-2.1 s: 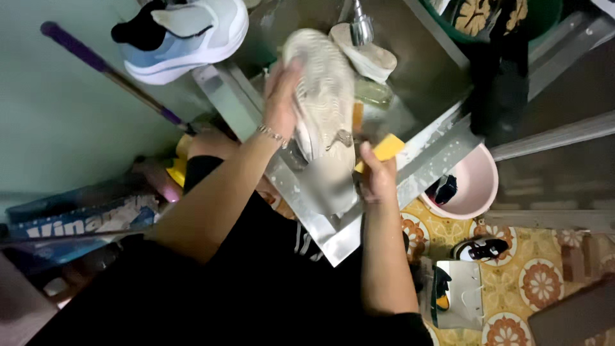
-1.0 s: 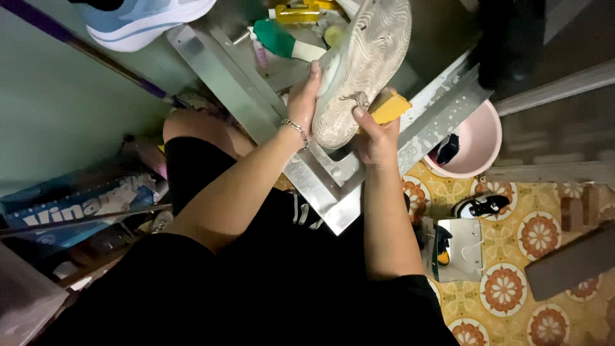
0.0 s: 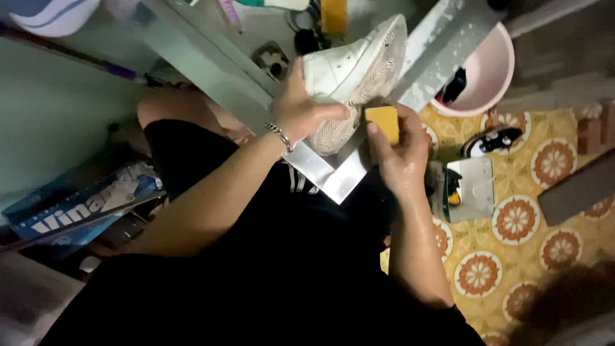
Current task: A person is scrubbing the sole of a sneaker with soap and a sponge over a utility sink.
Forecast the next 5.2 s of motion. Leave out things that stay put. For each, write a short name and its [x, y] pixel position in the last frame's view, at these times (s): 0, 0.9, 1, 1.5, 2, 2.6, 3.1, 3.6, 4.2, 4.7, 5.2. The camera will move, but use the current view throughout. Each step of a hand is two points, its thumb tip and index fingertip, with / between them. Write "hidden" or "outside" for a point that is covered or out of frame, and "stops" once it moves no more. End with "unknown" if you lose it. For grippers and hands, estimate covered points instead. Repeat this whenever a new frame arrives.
white sneaker with beige sole: [354, 79] [358, 86] [356, 85] [355, 91] stops
yellow scrubbing sponge: [382, 124] [380, 122] [379, 122] [370, 133] [382, 127] [376, 136] [374, 131] [365, 135] [384, 131] stops
left hand: [351, 112]/[299, 56] [350, 113]/[329, 68] [349, 111]/[332, 70] [346, 115]/[331, 71] [340, 111]/[340, 88] [342, 112]/[332, 73] [344, 115]/[330, 79] [345, 117]/[334, 81] [345, 114]/[340, 74] [344, 115]/[334, 73] [344, 115]/[335, 72]
right hand: [373, 126]/[386, 110] [372, 124]/[373, 123] [371, 123]/[375, 108] [366, 140]/[371, 109] [386, 122]/[379, 108] [366, 139]/[380, 114] [366, 134]/[375, 115] [376, 128]/[368, 116] [372, 134]/[385, 111] [374, 134]/[381, 110] [370, 132]/[378, 112]

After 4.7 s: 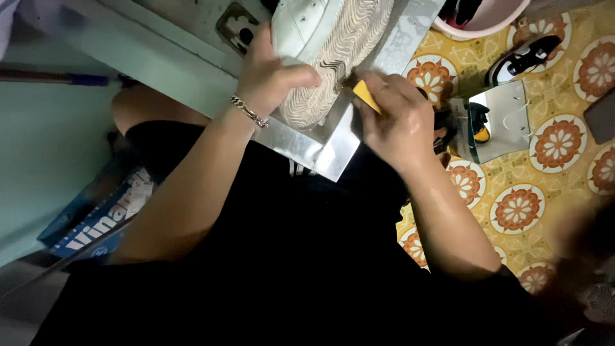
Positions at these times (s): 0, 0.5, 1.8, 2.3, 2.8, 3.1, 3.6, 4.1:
yellow scrubbing sponge: [364, 94] [367, 91] [355, 80] [353, 81] [354, 93] [352, 85] [354, 100] [355, 89]
left hand: [319, 82]/[300, 30] [319, 82]/[300, 29] [317, 80]/[301, 32] [316, 84]/[317, 55] [321, 90]/[317, 56] [316, 87]/[296, 74] stops
right hand: [361, 96]/[362, 65] [353, 96]/[358, 69] [346, 81]/[355, 59] [346, 81]/[353, 63] [347, 98]/[356, 73] [346, 86]/[362, 59] [348, 104]/[349, 81] [348, 90]/[360, 60]

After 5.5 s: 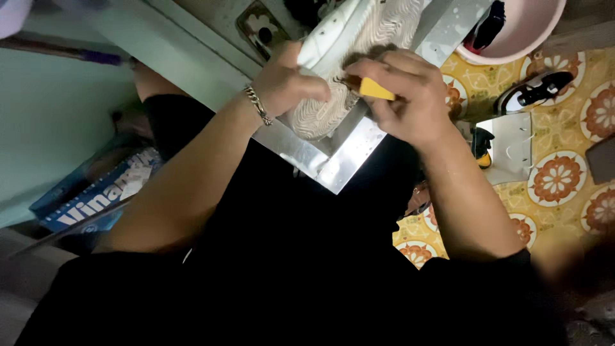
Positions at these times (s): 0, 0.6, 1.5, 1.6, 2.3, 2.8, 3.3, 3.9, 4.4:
white sneaker with beige sole: [352, 50] [352, 49] [352, 48] [357, 51] [358, 50] [349, 45] [349, 54] [359, 60] [356, 63]
yellow scrubbing sponge: [374, 89] [368, 91] [364, 90] [372, 92] [376, 89] [359, 86] [354, 93] [389, 111] [368, 116]
left hand: [330, 95]/[319, 71] [328, 100]/[314, 87] [326, 99]/[317, 87] [333, 102]/[325, 84] [332, 102]/[324, 72] [330, 95]/[325, 85] [332, 98]/[315, 91] [337, 100]/[321, 88] [335, 100]/[315, 89]
right hand: [363, 83]/[350, 70] [367, 81]/[344, 73] [356, 85]/[338, 73] [359, 80]/[346, 72] [364, 83]/[351, 73] [339, 85]/[340, 64] [341, 90]/[351, 68] [380, 117]/[394, 92] [360, 117]/[372, 93]

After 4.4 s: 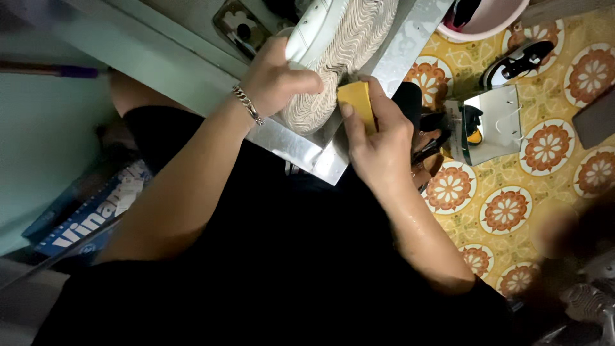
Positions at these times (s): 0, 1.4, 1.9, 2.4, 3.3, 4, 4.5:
yellow scrubbing sponge: [357, 103] [352, 82] [365, 80] [358, 74] [368, 90] [363, 79] [366, 87]
left hand: [321, 90]/[300, 81] [316, 87]/[303, 73] [323, 90]/[326, 77] [323, 86]/[319, 78] [322, 91]/[303, 80] [318, 91]/[297, 82] [320, 94]/[297, 86]
right hand: [349, 105]/[358, 79] [347, 86]/[359, 53] [352, 77]/[343, 63] [343, 83]/[344, 50] [363, 89]/[362, 71] [357, 82]/[370, 51] [361, 91]/[369, 59]

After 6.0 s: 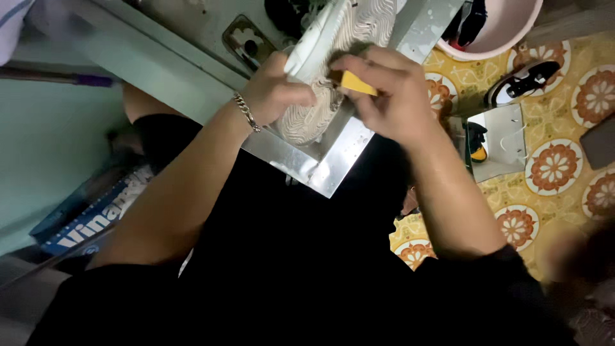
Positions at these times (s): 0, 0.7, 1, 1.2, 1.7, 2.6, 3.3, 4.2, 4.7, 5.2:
yellow scrubbing sponge: [357, 84] [365, 109] [356, 116] [355, 108] [359, 93] [357, 99] [350, 80] [369, 78] [359, 90] [346, 77]
left hand: [315, 102]/[296, 95] [319, 102]/[295, 96] [318, 102]/[297, 92] [317, 103]/[297, 94] [314, 103]/[305, 82] [316, 102]/[303, 90] [312, 98]/[309, 70] [313, 99]/[296, 90] [314, 96]/[304, 68] [308, 97]/[307, 89]
right hand: [345, 80]/[333, 69] [355, 111]/[362, 86] [347, 117]/[349, 101] [345, 108]/[348, 93] [343, 93]/[340, 68] [350, 100]/[358, 71] [342, 78]/[322, 61] [356, 79]/[364, 52] [346, 93]/[353, 61] [335, 84]/[316, 60]

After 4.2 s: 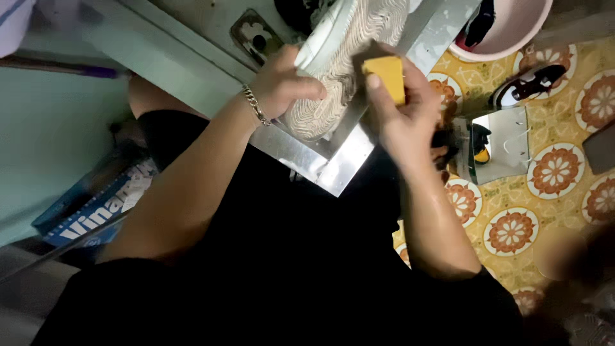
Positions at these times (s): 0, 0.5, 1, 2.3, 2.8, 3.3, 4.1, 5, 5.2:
white sneaker with beige sole: [346, 56] [349, 56] [344, 50] [344, 51] [337, 45] [344, 50] [348, 53] [333, 47] [341, 48]
yellow scrubbing sponge: [384, 78] [374, 90] [363, 76] [367, 76] [360, 69] [391, 66] [367, 91] [360, 55] [414, 55]
left hand: [326, 97]/[309, 88] [326, 94]/[316, 66] [321, 96]/[320, 87] [323, 91]/[323, 63] [320, 88]/[315, 66] [322, 93]/[311, 85] [323, 91]/[311, 67] [321, 88]/[327, 80] [321, 85]/[314, 67]
right hand: [372, 79]/[381, 51] [361, 93]/[369, 60] [352, 83]/[333, 58] [351, 79]/[355, 47] [342, 73]/[332, 45] [379, 65]/[391, 34] [362, 95]/[370, 65] [346, 66]/[344, 32] [408, 50]/[421, 5]

